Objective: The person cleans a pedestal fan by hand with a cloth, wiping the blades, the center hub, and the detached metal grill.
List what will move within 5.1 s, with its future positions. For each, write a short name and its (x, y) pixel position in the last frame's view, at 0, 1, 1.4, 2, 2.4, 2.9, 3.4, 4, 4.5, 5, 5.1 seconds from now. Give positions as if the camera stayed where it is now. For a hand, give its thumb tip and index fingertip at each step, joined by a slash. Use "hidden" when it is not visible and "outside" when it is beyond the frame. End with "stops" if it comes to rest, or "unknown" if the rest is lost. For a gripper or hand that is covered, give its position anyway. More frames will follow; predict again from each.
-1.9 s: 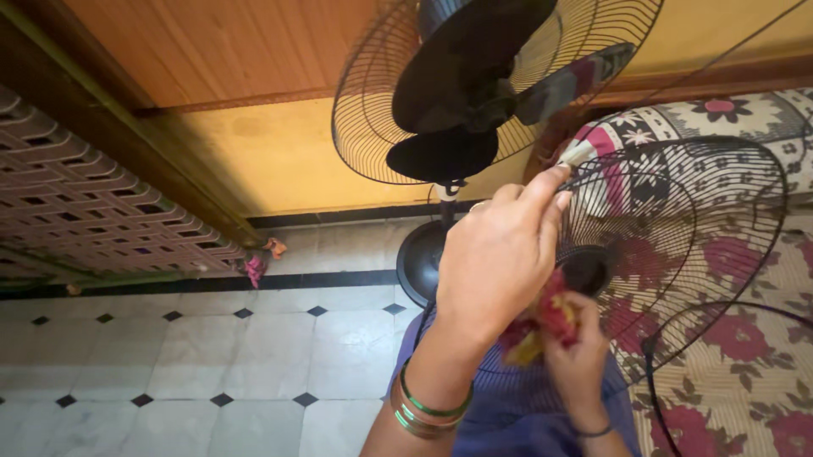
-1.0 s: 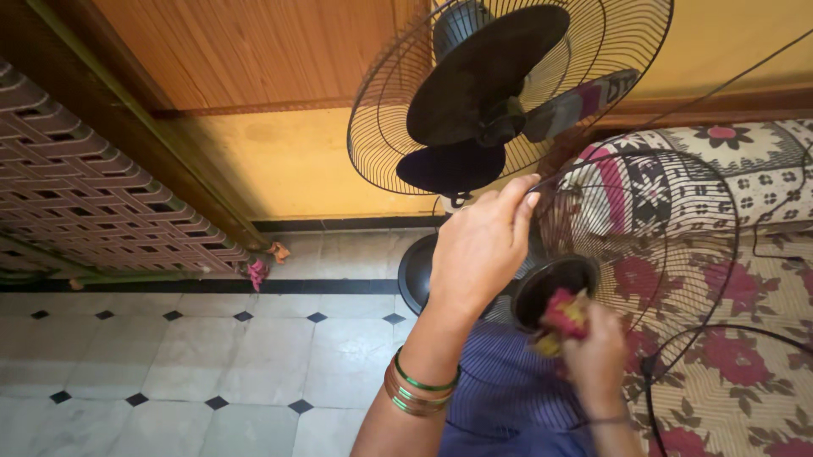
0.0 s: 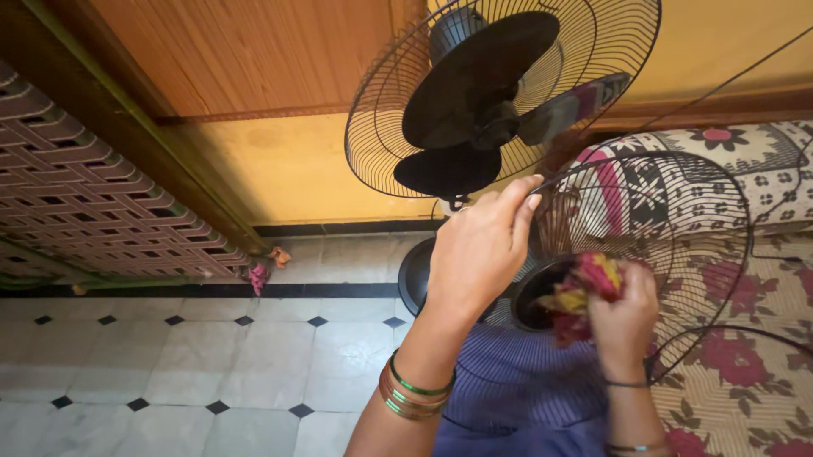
round black wire fan grill: (577, 286) (593, 289) (597, 288) (594, 283) (576, 286) (588, 285) (573, 288) (588, 285) (564, 284) (590, 288) (584, 289)
red and yellow cloth: (584, 292) (538, 349) (694, 314) (635, 290) (587, 372) (579, 264) (580, 343) (551, 258) (553, 365) (559, 262) (651, 232)
left hand: (535, 199)/(536, 178) (553, 203)/(555, 182) (552, 202)/(553, 180) (554, 203)/(553, 181) (532, 196)/(532, 178) (548, 201)/(546, 180) (525, 203)/(525, 187) (541, 205)/(542, 185) (519, 196)/(519, 181) (543, 218)/(544, 194) (536, 220)/(537, 196)
right hand: (600, 289)/(612, 267) (541, 355)/(554, 323) (699, 308)/(714, 296) (657, 278)/(659, 256) (611, 374)/(588, 340) (557, 289)/(545, 264) (564, 362)/(592, 333) (547, 266)/(555, 237) (542, 379)/(562, 351) (554, 267)/(567, 242) (644, 232)/(667, 217)

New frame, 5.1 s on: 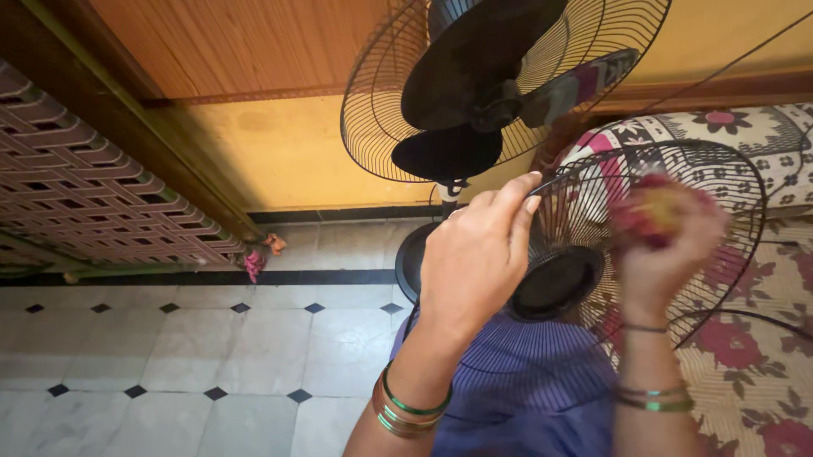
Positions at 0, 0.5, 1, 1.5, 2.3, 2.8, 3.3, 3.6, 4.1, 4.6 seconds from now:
round black wire fan grill: (582, 274) (568, 264) (575, 270) (587, 274) (577, 271) (566, 270) (563, 270) (565, 272) (580, 274) (575, 270)
red and yellow cloth: (650, 213) (520, 276) (533, 348) (631, 230) (656, 294) (506, 274) (511, 347) (577, 342) (646, 244) (624, 344)
left hand: (532, 203)/(534, 177) (529, 182)/(524, 167) (510, 179)/(511, 165) (542, 188)/(543, 167) (508, 183)/(509, 165) (507, 186)/(507, 168) (488, 187)/(490, 172) (490, 186)/(493, 170) (514, 188)/(516, 169) (498, 185)/(501, 169)
right hand: (644, 213)/(667, 197) (505, 286)/(526, 255) (537, 351)/(540, 330) (629, 227)/(641, 213) (656, 296)/(662, 288) (503, 280)/(513, 251) (519, 358)/(516, 330) (586, 348)/(589, 324) (637, 254)/(664, 230) (631, 364)/(634, 333)

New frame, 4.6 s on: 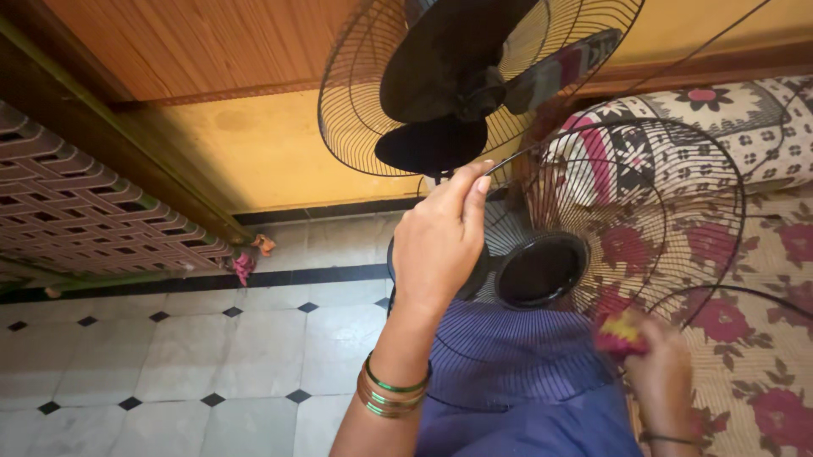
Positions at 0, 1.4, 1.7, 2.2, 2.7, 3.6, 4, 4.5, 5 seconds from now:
round black wire fan grill: (565, 263) (579, 266) (570, 268) (568, 267) (574, 263) (583, 259) (597, 258) (566, 261) (555, 265)
red and yellow cloth: (620, 333) (499, 310) (462, 351) (464, 368) (464, 375) (520, 344) (543, 330) (529, 414) (561, 334)
left hand: (483, 182)/(486, 165) (523, 189)/(521, 169) (497, 184)/(496, 170) (499, 176)/(498, 165) (502, 174)/(501, 162) (523, 173)/(522, 157) (529, 173)/(530, 156) (488, 172)/(487, 161) (487, 175)/(484, 165)
right hand: (627, 352)/(630, 321) (487, 325)/(493, 280) (448, 356)/(442, 322) (454, 389)/(446, 355) (483, 393)/(459, 361) (538, 359)/(537, 327) (555, 340)/(553, 313) (536, 408)/(523, 391) (570, 338)/(569, 309)

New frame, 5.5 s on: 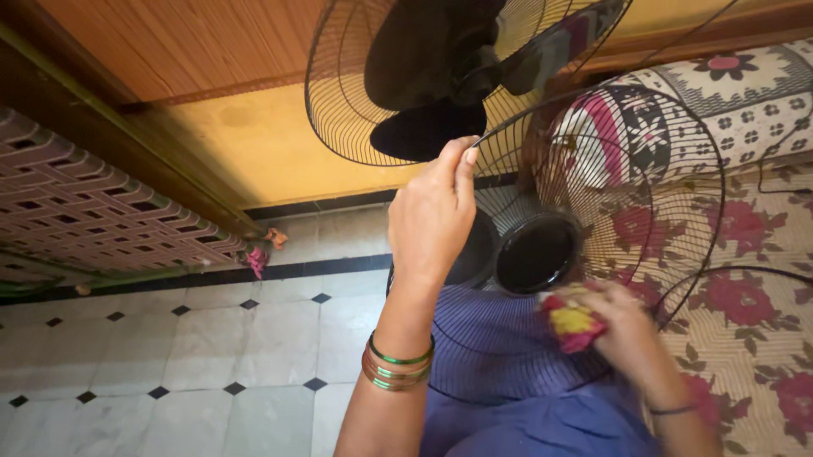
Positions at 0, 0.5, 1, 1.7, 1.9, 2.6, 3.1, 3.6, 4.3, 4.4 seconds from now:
round black wire fan grill: (556, 245) (561, 244) (566, 243) (569, 246) (574, 242) (569, 248) (562, 246) (538, 248) (534, 251) (541, 246)
red and yellow cloth: (573, 320) (612, 309) (670, 256) (598, 245) (666, 212) (585, 202) (597, 204) (526, 241) (472, 262) (459, 299)
left hand: (472, 151)/(472, 139) (473, 156)/(471, 143) (470, 161)/(473, 143) (480, 161)/(483, 142) (487, 162)/(487, 141) (495, 173)/(495, 150) (479, 165)/(483, 145) (447, 178)/(447, 158) stops
right hand: (580, 324)/(573, 294) (634, 326)/(618, 289) (658, 265)/(688, 251) (601, 255)/(613, 223) (671, 215)/(692, 186) (593, 203)/(600, 186) (589, 216)/(617, 179) (519, 275)/(503, 247) (435, 312)/(427, 291) (446, 347)/(433, 327)

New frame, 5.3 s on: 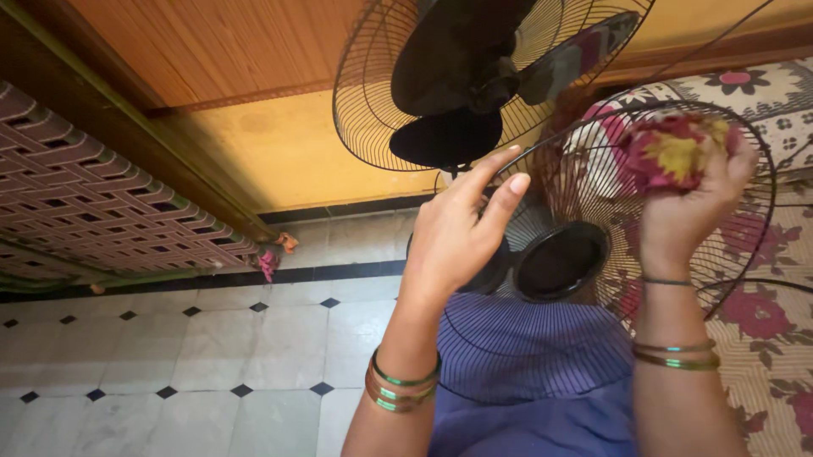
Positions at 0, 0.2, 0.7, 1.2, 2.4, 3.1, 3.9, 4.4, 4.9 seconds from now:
round black wire fan grill: (584, 251) (592, 250) (575, 247) (575, 248) (582, 241) (574, 244) (564, 246) (572, 245) (572, 245)
red and yellow cloth: (676, 155) (599, 167) (482, 360) (682, 281) (592, 353) (656, 289) (518, 366) (465, 338) (487, 279)
left hand: (526, 177)/(513, 143) (533, 171)/(523, 139) (485, 162)/(493, 141) (516, 165)/(508, 137) (520, 171)/(509, 141) (526, 180)/(512, 144) (485, 165)/(493, 145) (494, 168)/(503, 147) (500, 172)/(505, 147)
right hand: (680, 139)/(698, 119) (598, 170)/(626, 142) (484, 392)/(458, 370) (703, 297)/(700, 267) (601, 357)/(583, 332) (628, 319)/(654, 282) (510, 390)/(516, 363) (465, 367)/(463, 331) (469, 281)/(477, 253)

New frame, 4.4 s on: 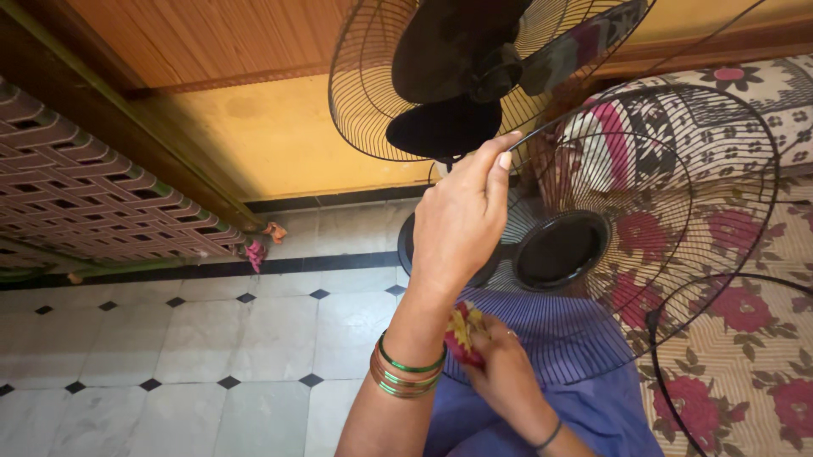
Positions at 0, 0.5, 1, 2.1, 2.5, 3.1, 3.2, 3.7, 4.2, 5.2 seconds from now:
red and yellow cloth: (465, 333) (490, 273) (510, 236) (685, 204) (624, 296) (489, 346) (456, 346) (572, 230) (618, 116) (716, 276)
left hand: (505, 158)/(513, 136) (512, 163)/(516, 136) (523, 170)/(495, 135) (525, 180)/(512, 145) (507, 179)/(493, 146) (512, 180)/(498, 147) (520, 181)/(506, 146) (504, 182)/(494, 148) (522, 187)/(530, 156) (471, 187)/(478, 160)
right hand: (465, 362)/(463, 325) (471, 275)/(480, 247) (484, 240)/(482, 202) (693, 223)/(720, 200) (632, 304)/(651, 279) (501, 367)/(495, 343) (467, 359)/(464, 339) (565, 222)/(611, 196) (612, 127)/(628, 97) (706, 281)/(722, 270)

